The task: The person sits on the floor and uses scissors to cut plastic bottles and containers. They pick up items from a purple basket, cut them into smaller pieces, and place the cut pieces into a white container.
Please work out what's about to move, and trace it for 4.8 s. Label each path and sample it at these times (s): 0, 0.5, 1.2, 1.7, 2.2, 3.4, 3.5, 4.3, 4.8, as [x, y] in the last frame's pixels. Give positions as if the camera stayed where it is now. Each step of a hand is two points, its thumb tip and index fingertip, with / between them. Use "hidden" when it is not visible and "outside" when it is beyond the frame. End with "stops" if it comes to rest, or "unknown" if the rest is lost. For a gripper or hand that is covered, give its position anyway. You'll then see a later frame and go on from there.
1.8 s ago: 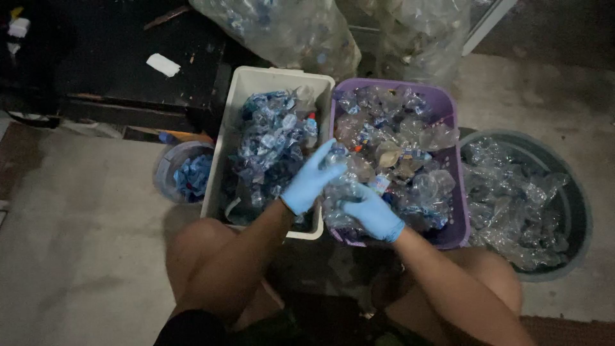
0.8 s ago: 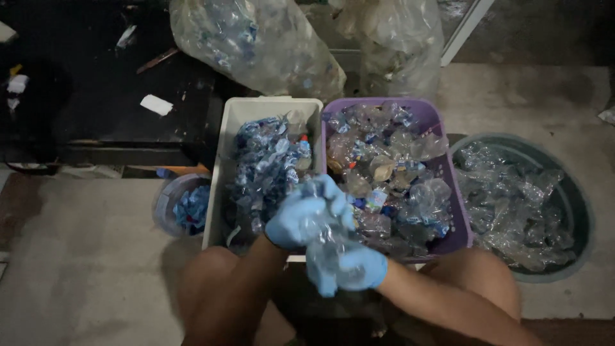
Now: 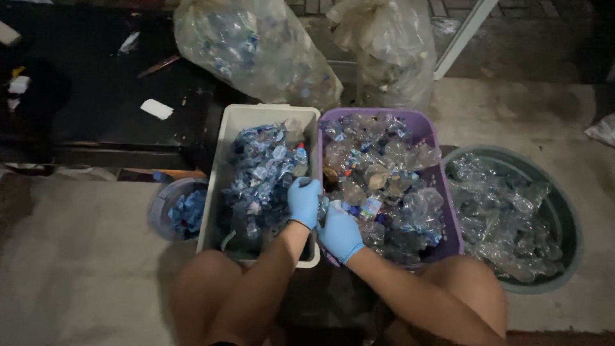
clear plastic bottle: [321, 205] [318, 207] [316, 208] [417, 167] [510, 197] hidden hidden hidden hidden
clear bottle with blue label: hidden hidden hidden hidden hidden hidden hidden [360, 158] [348, 194]
left hand: [317, 185]/[317, 185] [311, 184]/[308, 187] [309, 184]/[307, 185] [354, 206]/[353, 197] [377, 270]/[381, 259] [355, 270]/[358, 255] [352, 268]/[353, 252] [340, 250]/[340, 235] [348, 226]/[338, 169]
right hand: [316, 222]/[329, 214] [324, 226]/[328, 216] [316, 228]/[325, 223] [413, 191]/[424, 186] [495, 201]/[501, 213] [388, 178]/[391, 170] [372, 173]/[373, 165] [359, 172]/[369, 151] [347, 216]/[345, 167]

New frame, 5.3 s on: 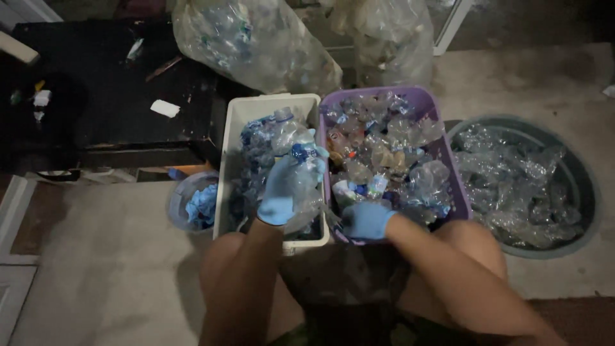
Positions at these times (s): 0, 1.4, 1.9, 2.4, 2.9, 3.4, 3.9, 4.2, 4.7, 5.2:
clear bottle with blue label: [302, 168] [297, 160] [299, 161] [299, 161] [288, 155] [288, 156] [294, 159] [293, 156] [294, 159] [308, 160]
dark-handled scissors: [338, 223] [347, 183] [342, 182] [342, 183] [348, 177] [336, 220] [329, 219] [331, 221] [329, 219] [335, 215]
blue plastic bottle label: [304, 151] [294, 140] [297, 143] [297, 143] [284, 140] [285, 141] [291, 144] [289, 143] [293, 145] [311, 152]
left hand: [304, 157]/[320, 145] [281, 151]/[311, 143] [279, 154]/[307, 143] [274, 157]/[298, 144] [266, 157]/[288, 142] [265, 182]/[276, 146] [277, 154]/[287, 149] [284, 141]/[303, 139] [289, 144]/[304, 144] [312, 150]/[310, 148]
right hand: [343, 233]/[346, 225] [347, 196]/[334, 187] [344, 192]/[333, 189] [342, 195]/[339, 192] [340, 189]/[338, 182] [328, 223]/[333, 215] [336, 233]/[340, 226] [340, 234]/[344, 226] [340, 235]/[345, 225] [346, 150]/[335, 145]

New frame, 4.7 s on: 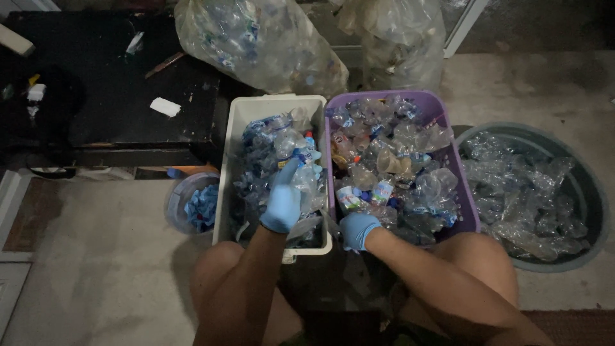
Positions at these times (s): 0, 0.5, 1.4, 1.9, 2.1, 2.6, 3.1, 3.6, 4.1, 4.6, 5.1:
clear bottle with blue label: [302, 171] [316, 173] [339, 176] [338, 180] [339, 180] [337, 182] stops
dark-handled scissors: [334, 230] [348, 234] stops
blue plastic bottle label: [301, 156] [320, 165] [340, 173] [339, 174] [340, 173] [341, 173] [342, 173] [341, 175] stops
left hand: [297, 156]/[312, 154] [322, 163]/[318, 159] [345, 183]/[339, 175] [336, 179]/[336, 174] [341, 180]/[338, 174] [339, 179]/[337, 176] [335, 174]/[334, 171] [334, 180]/[333, 173] stops
right hand: [344, 245]/[349, 235] [356, 164]/[345, 158] [348, 176]/[348, 171] [347, 178]/[348, 172] [349, 177]/[348, 172] [344, 182]/[345, 178] [351, 181]/[355, 156] [351, 183]/[347, 177] [346, 189]/[347, 173] [359, 175]/[354, 171] [354, 179]/[354, 176]

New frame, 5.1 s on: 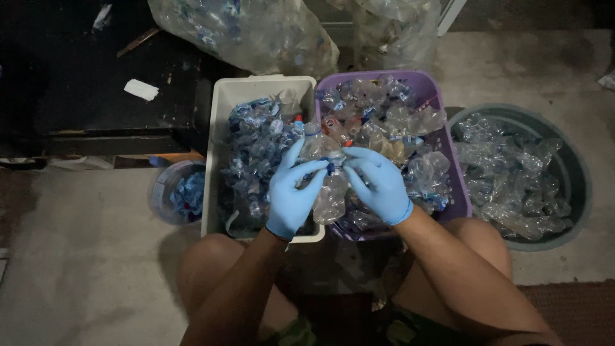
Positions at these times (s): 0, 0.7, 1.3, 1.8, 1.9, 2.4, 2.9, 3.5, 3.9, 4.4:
clear bottle with blue label: [327, 175] [334, 192] [329, 173] [330, 167] [330, 167] [337, 174] [340, 167] [342, 184] [330, 171] [341, 177]
blue plastic bottle label: [332, 165] [338, 174] [327, 167] [326, 159] [326, 162] [330, 161] [335, 158] [328, 163] [315, 166] [304, 170]
left hand: [323, 170]/[325, 160] [352, 192]/[331, 163] [331, 175]/[323, 147] [335, 171]/[321, 148] [332, 167]/[320, 147] [341, 171]/[327, 152] [329, 163]/[321, 149] [334, 171]/[328, 152] [327, 167]/[317, 158] [298, 162]/[303, 158]
right hand: [344, 166]/[345, 164] [347, 168]/[346, 166] [381, 142]/[372, 134] [339, 166]/[348, 145] [362, 148]/[363, 144] [338, 164]/[338, 149] [341, 166]/[345, 142] [342, 169]/[342, 143] [330, 189]/[336, 153] [331, 179]/[341, 146]

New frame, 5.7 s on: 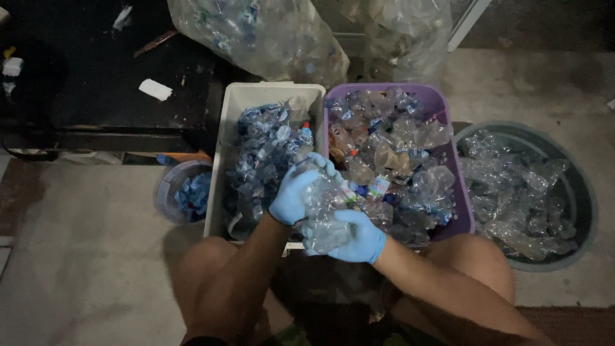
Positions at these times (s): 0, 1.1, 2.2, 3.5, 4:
clear bottle with blue label: [324, 210] [321, 195] [323, 220] [315, 192] [372, 151]
left hand: [320, 174]/[325, 168] [329, 173]/[316, 169] [307, 174]/[306, 162] [316, 178]/[311, 180] [317, 160]/[309, 147]
right hand: [333, 211]/[320, 223] [311, 215]/[319, 209] [329, 204]/[317, 219] [318, 213]/[324, 205] [377, 176]/[381, 166]

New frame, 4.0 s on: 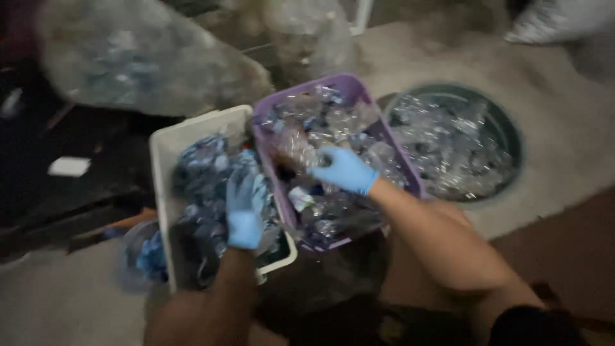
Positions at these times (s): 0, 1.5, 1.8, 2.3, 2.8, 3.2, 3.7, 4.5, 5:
clear bottle with blue and yellow label: hidden [334, 211] [334, 211] [319, 210] [294, 190] [273, 204] [250, 208] [252, 207] [246, 198]
left hand: [251, 178]/[241, 169] [323, 223]/[321, 208] [314, 241]/[313, 236] [307, 241]/[299, 241] [282, 189]/[283, 182] [264, 184]/[261, 168] [231, 179]/[235, 178] [239, 176]/[239, 173] [219, 168]/[239, 162]
right hand: [312, 173]/[314, 162] [377, 121]/[380, 120] [336, 183]/[334, 171] [335, 210]/[331, 196] [299, 211]/[301, 180] [280, 228]/[282, 206] [265, 242]/[260, 200] [267, 233]/[267, 218] [258, 225]/[266, 205]

